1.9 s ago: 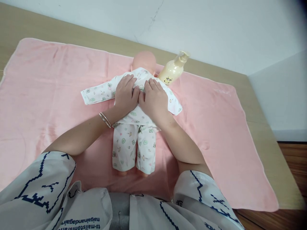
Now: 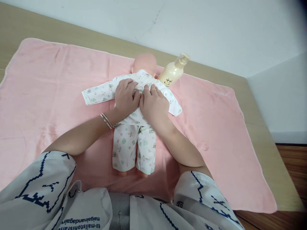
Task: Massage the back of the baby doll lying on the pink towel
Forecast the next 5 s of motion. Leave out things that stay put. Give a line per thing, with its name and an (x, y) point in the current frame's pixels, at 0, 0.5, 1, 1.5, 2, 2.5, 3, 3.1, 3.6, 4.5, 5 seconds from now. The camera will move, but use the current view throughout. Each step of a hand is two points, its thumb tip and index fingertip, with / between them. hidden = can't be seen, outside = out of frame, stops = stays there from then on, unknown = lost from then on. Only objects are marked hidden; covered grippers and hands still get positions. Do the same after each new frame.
left hand: (138, 89)/(138, 85) (141, 90)/(141, 85) (141, 89)/(142, 82) (140, 89)/(139, 82) (141, 89)/(139, 78) (141, 88)/(138, 77) (139, 88)/(139, 84) (140, 88)/(139, 80) (138, 90)/(140, 86) (138, 89)/(140, 86) (138, 89)/(139, 84)
right hand: (143, 94)/(146, 85) (143, 93)/(147, 84) (143, 91)/(145, 80) (143, 90)/(149, 78) (143, 90)/(147, 77) (143, 89)/(147, 76) (144, 90)/(146, 82) (143, 90)/(147, 79) (143, 91)/(147, 82) (144, 92)/(145, 82) (143, 90)/(145, 77)

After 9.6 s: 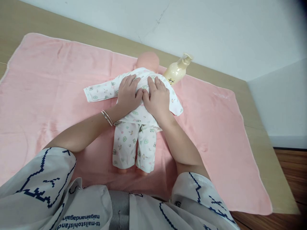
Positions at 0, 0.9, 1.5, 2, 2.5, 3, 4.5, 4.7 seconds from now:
left hand: (143, 88)/(141, 79) (145, 88)/(144, 79) (145, 88)/(143, 78) (142, 88)/(144, 85) (144, 88)/(145, 83) (144, 87)/(141, 78) (163, 99)/(164, 86) (167, 36)/(175, 37)
right hand: (145, 90)/(148, 77) (145, 87)/(147, 75) (146, 87)/(146, 75) (147, 89)/(145, 82) (146, 89)/(146, 77) (154, 85)/(152, 75) (195, 69)/(200, 38) (183, 69)/(198, 41)

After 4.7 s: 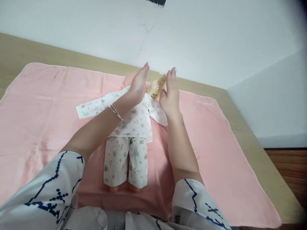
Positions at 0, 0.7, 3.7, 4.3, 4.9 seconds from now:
left hand: (144, 64)/(151, 63) (133, 74)/(143, 75) (130, 102)/(148, 105) (127, 97)/(130, 92) (127, 102)/(129, 93)
right hand: (162, 86)/(168, 66) (153, 91)/(157, 74) (134, 116)/(132, 87) (133, 102)/(136, 92) (129, 109)/(129, 98)

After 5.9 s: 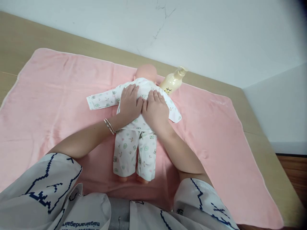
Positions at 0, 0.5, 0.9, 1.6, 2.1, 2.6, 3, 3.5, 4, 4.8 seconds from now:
left hand: (142, 96)/(140, 87) (142, 98)/(144, 94) (141, 97)/(142, 87) (143, 98)/(145, 91) (143, 97)/(141, 87) (142, 98)/(143, 92) (143, 97)/(142, 88) (142, 98)/(143, 94) (142, 99)/(147, 94) (143, 98)/(142, 92)
right hand: (145, 99)/(151, 91) (145, 99)/(147, 90) (145, 98)/(147, 85) (146, 99)/(146, 86) (147, 96)/(148, 87) (147, 98)/(147, 90) (147, 97)/(147, 85) (145, 99)/(147, 90) (146, 99)/(146, 90) (147, 98)/(150, 89)

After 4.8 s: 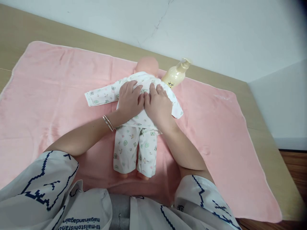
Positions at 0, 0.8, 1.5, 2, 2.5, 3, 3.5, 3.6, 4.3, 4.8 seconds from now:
left hand: (143, 93)/(142, 86) (143, 93)/(145, 86) (140, 95)/(144, 92) (140, 95)/(144, 90) (141, 92)/(144, 85) (138, 94)/(142, 93) (142, 92)/(142, 84) (142, 92)/(142, 85) (142, 93)/(142, 84) (145, 93)/(146, 82)
right hand: (147, 93)/(151, 83) (146, 92)/(147, 80) (145, 96)/(146, 86) (146, 95)/(145, 83) (145, 94)/(146, 80) (146, 95)/(146, 88) (146, 93)/(148, 82) (146, 93)/(147, 81) (145, 94)/(149, 82) (145, 92)/(148, 79)

